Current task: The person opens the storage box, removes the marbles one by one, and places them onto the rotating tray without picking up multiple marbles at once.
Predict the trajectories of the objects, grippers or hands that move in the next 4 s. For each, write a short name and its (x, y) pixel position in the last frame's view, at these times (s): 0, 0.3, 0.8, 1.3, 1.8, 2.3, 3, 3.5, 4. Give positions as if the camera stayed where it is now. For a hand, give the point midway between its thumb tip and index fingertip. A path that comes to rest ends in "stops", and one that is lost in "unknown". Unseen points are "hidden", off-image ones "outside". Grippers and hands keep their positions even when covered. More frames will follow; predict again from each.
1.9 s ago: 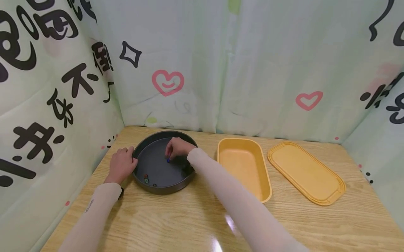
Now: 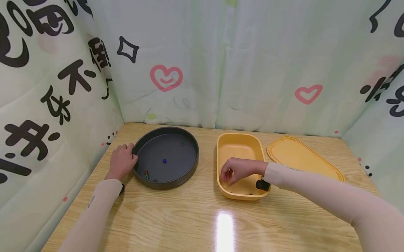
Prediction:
yellow glass marble: hidden hidden hidden hidden (225, 186) (224, 181) (222, 157) (210, 141) (186, 136)
right hand: (231, 183) (230, 187) (230, 188) (230, 188) (229, 186) (229, 181) (227, 158) (216, 143) (192, 137)

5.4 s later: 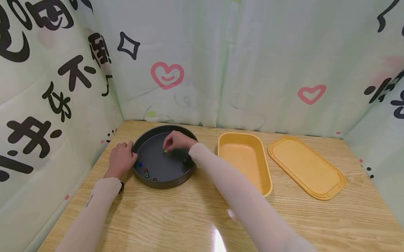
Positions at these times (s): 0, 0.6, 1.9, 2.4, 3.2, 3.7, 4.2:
yellow glass marble: (165, 150) (168, 154) (142, 172) stops
right hand: (172, 150) (174, 154) (194, 149) (222, 161) (229, 174) (228, 177) (229, 178)

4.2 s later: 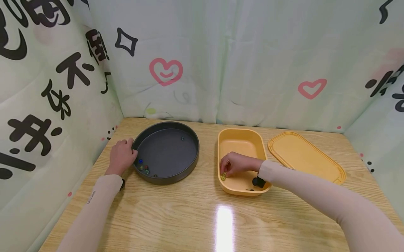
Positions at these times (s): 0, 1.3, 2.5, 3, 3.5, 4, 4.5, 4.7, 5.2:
yellow glass marble: (224, 174) (226, 169) (222, 135) (197, 123) (175, 126) (162, 136) (162, 145) (164, 147) (168, 150)
right hand: (229, 174) (231, 169) (226, 136) (204, 123) (182, 126) (169, 136) (169, 144) (170, 146) (174, 149)

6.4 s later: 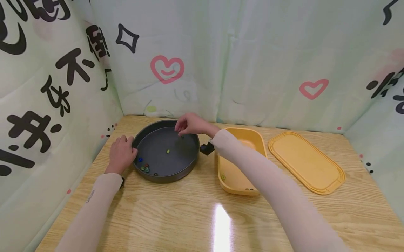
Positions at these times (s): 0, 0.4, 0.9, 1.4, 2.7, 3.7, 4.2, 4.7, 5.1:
yellow glass marble: (223, 177) (223, 177) (223, 177) (223, 177) (224, 177) (226, 170) (227, 157) (224, 139) (208, 123)
right hand: (184, 134) (205, 147) (226, 164) (230, 172) (229, 178) (230, 170) (231, 158) (228, 139) (214, 125)

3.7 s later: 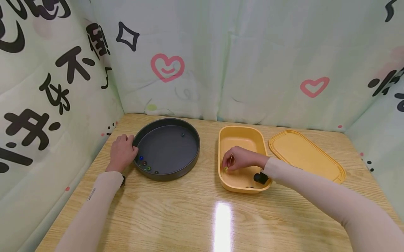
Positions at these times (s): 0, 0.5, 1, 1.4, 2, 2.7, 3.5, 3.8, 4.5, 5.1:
yellow glass marble: (226, 169) (227, 156) (225, 137) (208, 122) (183, 120) (165, 135) (170, 141) (170, 143) (169, 143) (165, 144)
right hand: (231, 168) (231, 156) (228, 137) (214, 124) (189, 122) (172, 135) (176, 141) (176, 143) (176, 143) (186, 135)

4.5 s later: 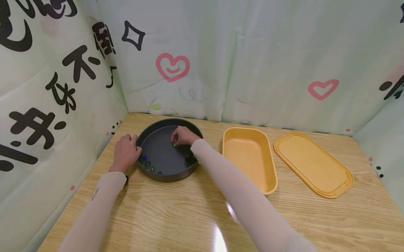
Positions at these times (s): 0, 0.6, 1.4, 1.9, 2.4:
right hand: (180, 144) (190, 136) (238, 176) (244, 184) unknown

